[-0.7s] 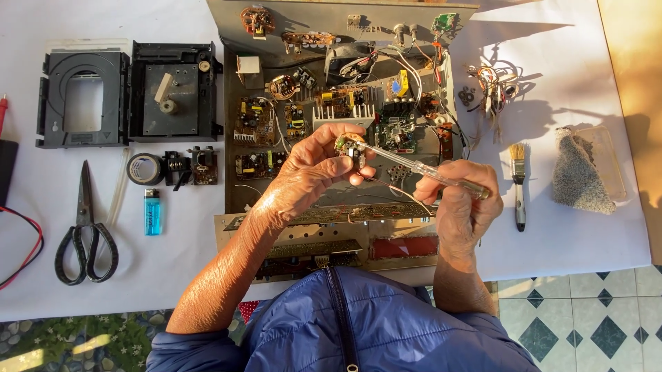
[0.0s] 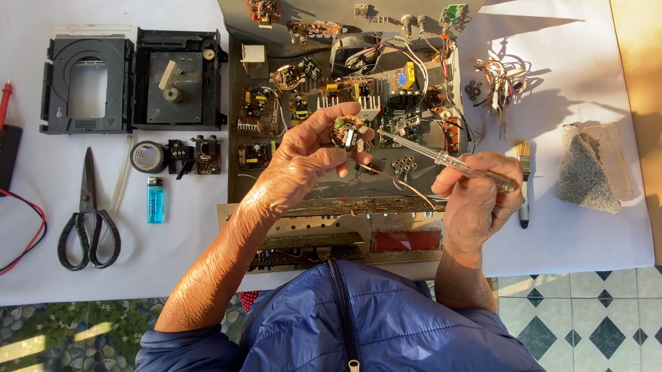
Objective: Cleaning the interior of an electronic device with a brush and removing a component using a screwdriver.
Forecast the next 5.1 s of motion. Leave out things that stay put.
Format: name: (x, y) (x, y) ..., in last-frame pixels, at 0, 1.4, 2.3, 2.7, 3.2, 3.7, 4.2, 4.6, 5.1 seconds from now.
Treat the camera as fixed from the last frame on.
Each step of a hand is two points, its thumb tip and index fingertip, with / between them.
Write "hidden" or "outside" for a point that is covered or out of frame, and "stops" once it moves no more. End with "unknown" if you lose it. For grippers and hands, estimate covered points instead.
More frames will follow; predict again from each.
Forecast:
small circuit board component: (350, 134) (338, 144) (329, 136) (334, 136) (324, 132) (314, 119) (313, 119) (308, 121) (312, 129)
clear-handled tester screwdriver: (447, 160) (403, 152) (394, 159) (397, 153) (376, 164) (362, 168) (368, 171) (385, 186) (387, 176)
left hand: (348, 151)/(358, 107) (340, 162)/(348, 127) (325, 147)/(335, 111) (340, 157)/(340, 114) (332, 154)/(327, 107) (309, 134)/(317, 94) (290, 127)/(324, 102) (282, 121)/(329, 101) (289, 132)/(327, 106)
right hand: (486, 183)/(470, 163) (437, 155)/(421, 145) (431, 178)/(419, 161) (431, 167)/(420, 151) (395, 178)/(391, 163) (375, 187)/(375, 173) (384, 189)/(384, 175) (410, 206)/(408, 193) (408, 203)/(414, 194)

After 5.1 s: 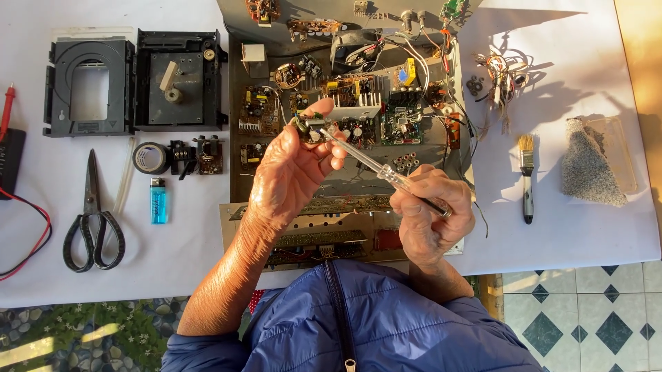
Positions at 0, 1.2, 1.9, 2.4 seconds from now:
small circuit board component: (311, 127) (330, 143) (339, 147) (341, 148)
left hand: (288, 130)/(326, 104) (309, 135)/(332, 161) (313, 133)/(338, 160) (317, 132)/(350, 148)
right hand: (409, 200)/(415, 191) (349, 127)/(329, 121) (340, 125)/(335, 140) (352, 119)/(343, 140)

